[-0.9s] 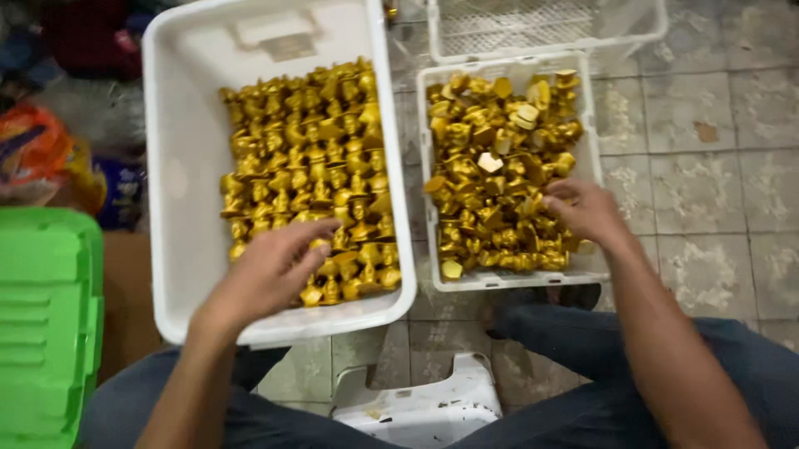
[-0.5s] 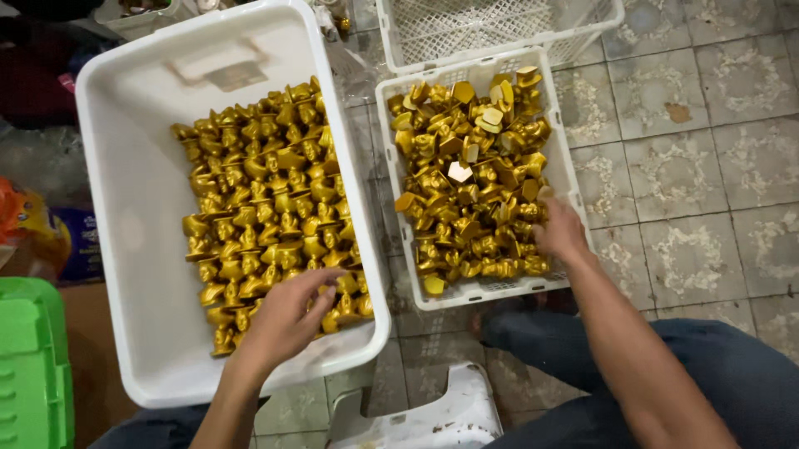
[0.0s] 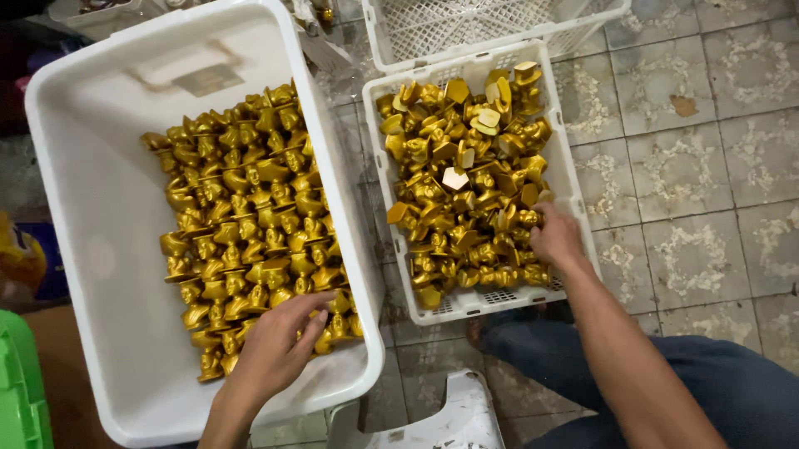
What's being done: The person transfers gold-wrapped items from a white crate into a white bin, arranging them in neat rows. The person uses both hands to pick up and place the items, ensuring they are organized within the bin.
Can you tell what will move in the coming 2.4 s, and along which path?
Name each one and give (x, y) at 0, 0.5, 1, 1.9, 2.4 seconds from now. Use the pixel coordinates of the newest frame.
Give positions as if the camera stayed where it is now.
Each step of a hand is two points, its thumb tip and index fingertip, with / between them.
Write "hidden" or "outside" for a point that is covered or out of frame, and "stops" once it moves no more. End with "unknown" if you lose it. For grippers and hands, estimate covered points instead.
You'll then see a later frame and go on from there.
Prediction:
small gold bust figurine: (531, 218) (512, 200) (366, 361) (164, 188) (185, 194)
left hand: (324, 313)/(336, 299) (322, 321)/(334, 303) (346, 406)/(333, 342) (168, 202)/(172, 216) (180, 220)/(189, 218)
right hand: (533, 230)/(535, 206) (504, 215)/(515, 194) (391, 372)/(385, 330) (368, 321)/(350, 277) (387, 321)/(373, 275)

